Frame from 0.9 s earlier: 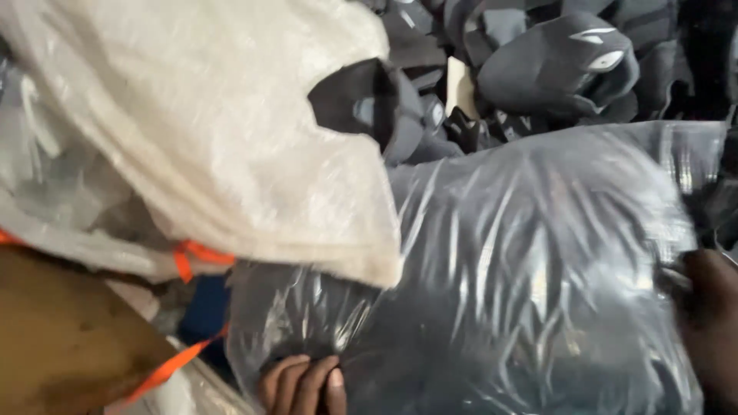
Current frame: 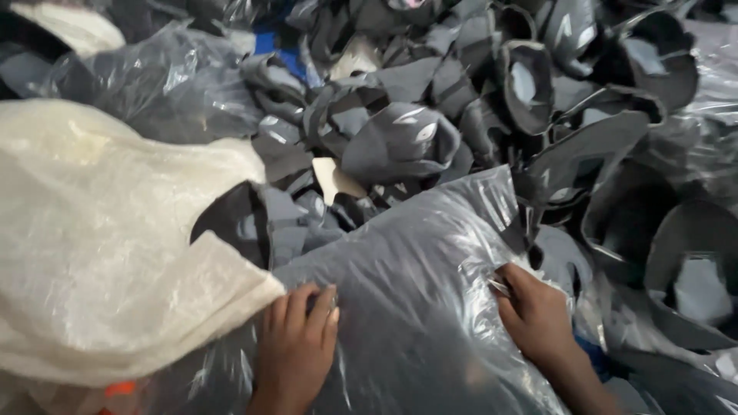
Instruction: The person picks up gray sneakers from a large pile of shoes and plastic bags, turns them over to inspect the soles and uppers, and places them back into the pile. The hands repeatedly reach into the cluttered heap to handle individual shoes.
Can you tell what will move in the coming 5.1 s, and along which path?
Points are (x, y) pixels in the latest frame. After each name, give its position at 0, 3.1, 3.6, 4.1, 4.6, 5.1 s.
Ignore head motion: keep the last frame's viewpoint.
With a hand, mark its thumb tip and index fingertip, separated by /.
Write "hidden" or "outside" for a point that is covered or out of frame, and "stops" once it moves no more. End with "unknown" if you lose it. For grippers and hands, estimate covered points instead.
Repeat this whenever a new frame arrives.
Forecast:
clear plastic bag stuffed with dark shoe parts: (398, 317) hidden (349, 354) (362, 351) (365, 363) (377, 371)
white woven sack: (110, 242) (33, 359) (134, 271) (83, 275) (115, 274) (102, 381)
small metal thread snips: (499, 285) hidden (498, 276) (493, 279) (492, 298) (485, 333)
left hand: (336, 317)/(331, 287) (225, 300)/(187, 277) (68, 241)/(40, 250) (214, 246)/(199, 227) (236, 208)/(240, 219) (175, 347)/(182, 380)

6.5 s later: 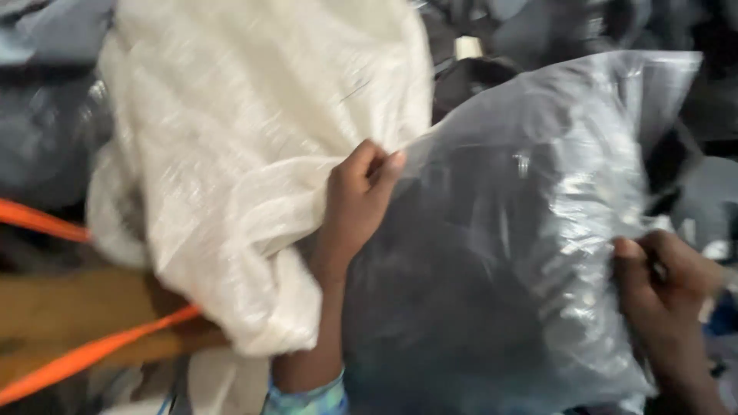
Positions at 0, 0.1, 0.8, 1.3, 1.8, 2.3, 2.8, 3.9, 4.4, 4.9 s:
clear plastic bag stuffed with dark shoe parts: (507, 248) (499, 246) (507, 232) (488, 224) (515, 251) (556, 251) (541, 250) (490, 281) stops
white woven sack: (259, 138) (254, 145) (269, 119) (260, 119) (314, 91) (228, 147) stops
gray sneaker upper: (706, 207) (706, 207) (706, 207) (706, 207) (706, 207) (723, 247) (734, 270) (421, 113) (432, 147) (415, 141)
small metal thread snips: (657, 272) (646, 260) (724, 202) (573, 208) (557, 204) hidden hidden (511, 102) (531, 96) (506, 98)
left hand: (401, 155)/(382, 175) (405, 160)/(386, 176) (416, 155)/(385, 116) (422, 126)/(416, 70) (437, 173)/(417, 113) (548, 203)/(553, 141) (560, 212)/(565, 156) unknown
right hand: (622, 242)/(630, 267) (613, 236)/(631, 265) (663, 189)/(671, 192) (533, 199)/(541, 198) (540, 201)/(544, 195) outside (630, 268)/(641, 251) (492, 98)/(466, 76) (483, 121)/(480, 106) (469, 113)/(468, 103)

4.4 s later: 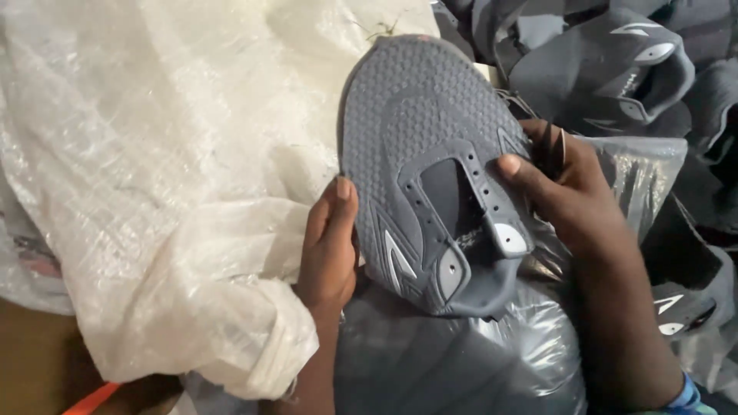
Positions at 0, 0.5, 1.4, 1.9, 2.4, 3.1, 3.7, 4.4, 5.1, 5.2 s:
gray sneaker upper: (436, 179) (418, 174) (421, 189) (432, 198) (399, 156) (395, 170) (360, 167) (414, 114) (430, 150) (433, 133)
small metal thread snips: (556, 148) (528, 144) (532, 162) (538, 172) (531, 189) (519, 203) (531, 185) (576, 154) (597, 154) (603, 154)
left hand: (345, 196)/(357, 194) (343, 174)/(361, 188) (337, 189)/(363, 179) (396, 201)/(397, 176) (360, 190)/(361, 155) (363, 200)/(375, 169) (392, 240)/(384, 207) (299, 188)/(302, 187) (293, 136)/(285, 137) (261, 137)/(251, 143)
right hand: (499, 167)/(496, 143) (484, 154)/(484, 138) (494, 167)/(497, 131) (511, 173)/(517, 132) (501, 191)/(518, 133) (479, 217)/(487, 157) (493, 191)/(498, 148) (522, 155)/(549, 107) (546, 146)/(559, 118) (551, 144)/(564, 117)

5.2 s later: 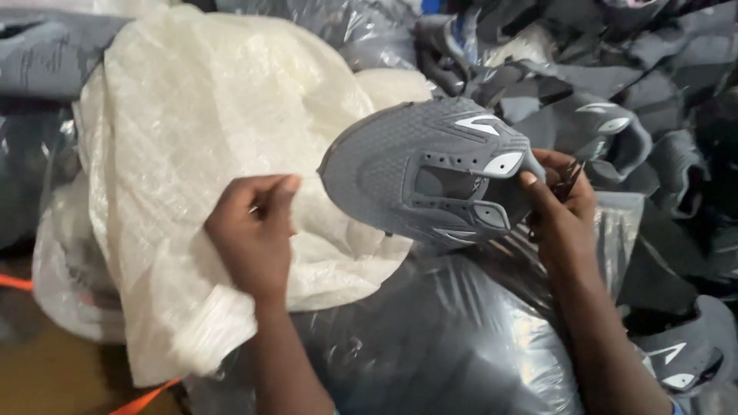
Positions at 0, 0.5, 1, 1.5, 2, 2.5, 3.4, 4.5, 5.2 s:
gray sneaker upper: (427, 175) (429, 175) (406, 192) (416, 199) (421, 200) (444, 206) (433, 195) (433, 219) (414, 246)
small metal thread snips: (565, 184) (570, 178) (602, 188) (491, 230) (506, 226) (500, 241) (554, 207) (504, 243) (473, 273)
left hand: (292, 177)/(283, 182) (342, 183)/(334, 169) (351, 198)/(345, 214) (358, 191)/(352, 227) (371, 197)/(370, 231) (442, 237)/(430, 263) (406, 245)/(404, 216) (426, 267)/(429, 246) (367, 253)/(323, 200)
right hand: (523, 178)/(530, 158) (531, 173)/(536, 155) (572, 175)/(618, 129) (474, 240)/(463, 218) (481, 240)/(490, 178) (486, 260)/(467, 216) (518, 212)/(521, 144) (484, 249)/(468, 220) (464, 286)/(440, 262)

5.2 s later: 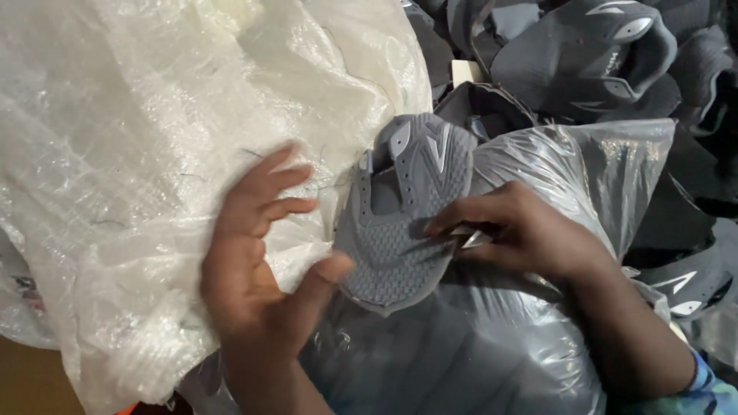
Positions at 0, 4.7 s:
gray sneaker upper: (404, 210) (418, 171)
small metal thread snips: (473, 236) (488, 182)
left hand: (336, 241)/(275, 174) (431, 382)/(423, 344)
right hand: (463, 251)/(434, 227) (468, 186)/(452, 159)

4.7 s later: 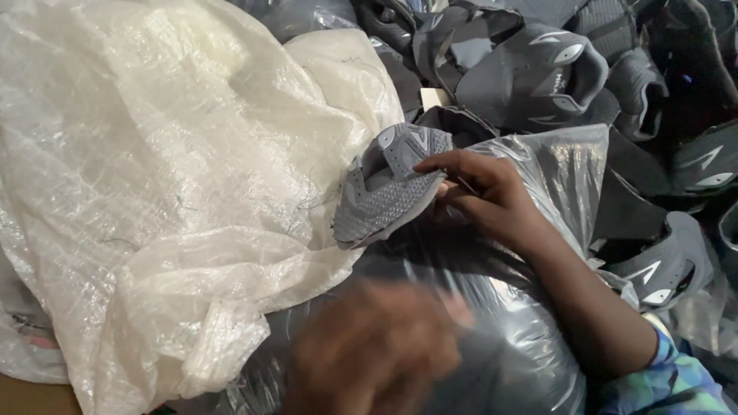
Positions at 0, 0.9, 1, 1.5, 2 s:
gray sneaker upper: (392, 184) (411, 166) (368, 168) (263, 154) (416, 168)
small metal thread snips: (458, 188) (465, 174) (509, 162) (467, 172) (481, 162)
left hand: (421, 380)/(409, 343) (382, 219)/(389, 190) (298, 202)/(297, 182) (218, 211)/(210, 191) (381, 218)/(383, 191)
right hand: (440, 193)/(422, 170) (438, 181)/(429, 138) (507, 129)/(487, 98) (447, 175)/(430, 173) (460, 162)/(442, 167)

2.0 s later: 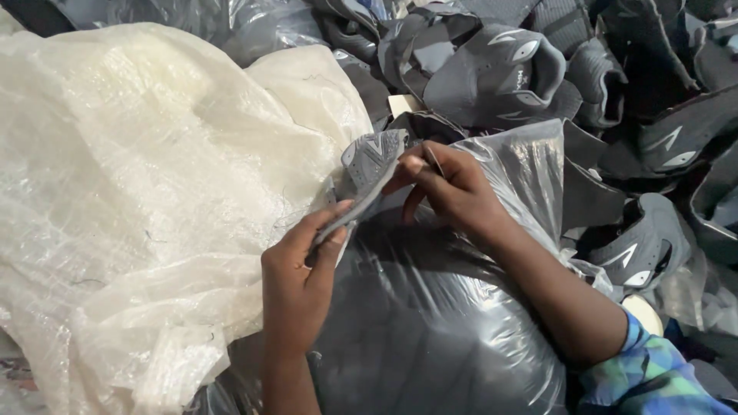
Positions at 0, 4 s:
gray sneaker upper: (369, 175) (389, 204)
right hand: (411, 165)/(396, 171) (418, 187)/(420, 139)

